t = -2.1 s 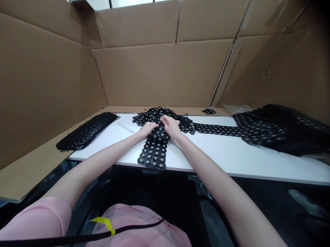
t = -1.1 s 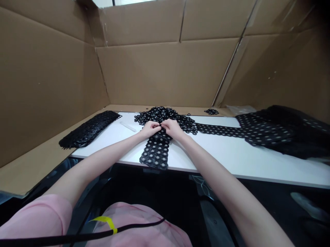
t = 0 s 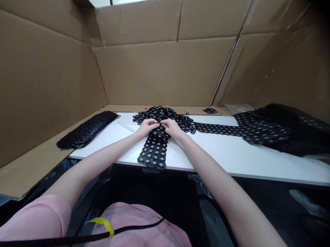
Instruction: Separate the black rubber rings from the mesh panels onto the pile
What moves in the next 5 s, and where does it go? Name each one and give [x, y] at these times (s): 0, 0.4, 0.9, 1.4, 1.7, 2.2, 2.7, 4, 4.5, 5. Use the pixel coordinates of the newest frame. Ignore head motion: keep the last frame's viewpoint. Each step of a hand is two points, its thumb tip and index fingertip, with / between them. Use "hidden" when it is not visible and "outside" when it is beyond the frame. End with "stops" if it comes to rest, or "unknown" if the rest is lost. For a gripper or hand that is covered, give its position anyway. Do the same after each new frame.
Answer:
left hand: [160, 125]/[159, 126] [160, 123]/[158, 125] [160, 124]/[159, 124] [159, 126]/[157, 127] [160, 125]/[158, 126] [162, 127]/[159, 126] [163, 125]/[160, 125] [164, 129]/[162, 132] [163, 126]/[163, 128] [163, 126]/[161, 128]
right hand: [162, 125]/[159, 127] [162, 124]/[159, 127] [162, 124]/[159, 125] [162, 127]/[161, 131] [160, 125]/[160, 129] [161, 122]/[167, 128] [162, 121]/[167, 126] [174, 116]/[173, 113] [165, 118]/[164, 118] [160, 122]/[159, 122]

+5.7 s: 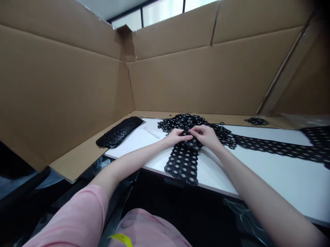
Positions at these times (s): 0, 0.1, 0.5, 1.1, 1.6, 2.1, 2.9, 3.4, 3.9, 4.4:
left hand: [194, 138]/[187, 140] [194, 139]/[188, 141] [195, 140]/[188, 142] [195, 136]/[189, 142] [191, 131]/[191, 138] [190, 132]/[183, 137] [194, 138]/[191, 140] [192, 139]/[190, 140] [190, 133]/[186, 134] [191, 138]/[190, 136]
right hand: [190, 131]/[189, 134] [189, 132]/[188, 134] [190, 132]/[190, 136] [189, 131]/[191, 135] [189, 128]/[192, 134] [188, 132]/[188, 133] [195, 129]/[194, 132] [200, 123]/[197, 123] [204, 120]/[198, 120] [193, 127]/[190, 124]

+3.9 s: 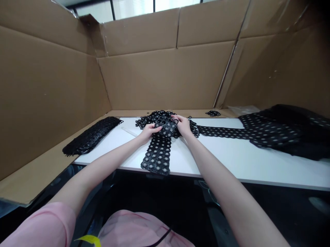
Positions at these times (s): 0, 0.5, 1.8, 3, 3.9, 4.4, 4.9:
left hand: [162, 128]/[160, 130] [164, 133]/[164, 131] [166, 135]/[166, 134] [164, 134]/[166, 131] [166, 135]/[166, 133] [166, 136]/[167, 134] [166, 134]/[166, 130]
right hand: [174, 116]/[170, 116] [165, 123]/[163, 120] [165, 124]/[165, 129] [163, 128]/[163, 126] [164, 126]/[166, 131] [176, 118]/[174, 122] [171, 120]/[167, 118]

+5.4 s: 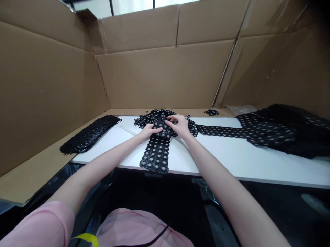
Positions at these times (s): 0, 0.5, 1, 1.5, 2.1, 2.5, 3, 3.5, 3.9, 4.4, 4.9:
left hand: [163, 129]/[163, 129] [163, 129]/[162, 128] [164, 131]/[158, 133] [165, 131]/[157, 135] [166, 131]/[157, 135] [166, 131]/[162, 134] [164, 133]/[163, 132] [162, 129]/[162, 129] [164, 133]/[160, 132] [164, 136]/[164, 132] [164, 135]/[166, 131]
right hand: [166, 120]/[167, 118] [161, 127]/[160, 124] [159, 126]/[160, 126] [162, 125]/[161, 130] [162, 124]/[162, 129] [166, 120]/[164, 125] [185, 116]/[182, 118] [164, 123]/[163, 124] [164, 121]/[163, 124] [162, 127]/[162, 126] [161, 130]/[162, 125]

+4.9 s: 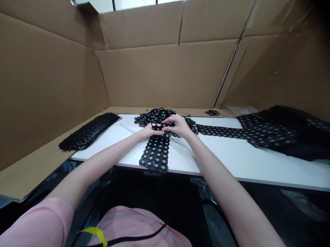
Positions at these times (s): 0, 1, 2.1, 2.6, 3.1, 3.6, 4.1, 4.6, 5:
right hand: [162, 129]/[162, 125] [164, 124]/[163, 125] [164, 125]/[165, 129] [181, 114]/[179, 117] [172, 118]/[170, 115] [165, 122]/[166, 123] [158, 126]/[159, 124] [162, 122]/[161, 126] [163, 123]/[162, 126]

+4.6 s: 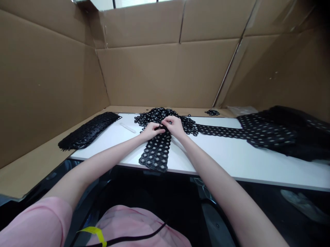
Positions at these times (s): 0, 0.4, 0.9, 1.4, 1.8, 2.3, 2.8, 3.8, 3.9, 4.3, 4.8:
left hand: [165, 131]/[161, 133] [165, 132]/[165, 131] [166, 133]/[164, 132] [165, 132]/[162, 131] [165, 137]/[164, 133] [165, 132]/[163, 132] stops
right hand: [162, 122]/[161, 125] [163, 123]/[162, 126] [164, 122]/[165, 124] [169, 116]/[168, 119] [173, 121]/[171, 120] [174, 119]/[171, 119] [161, 126]/[160, 123] [164, 123]/[163, 127] [164, 123]/[163, 127] [164, 123]/[165, 127] [169, 118]/[167, 122]

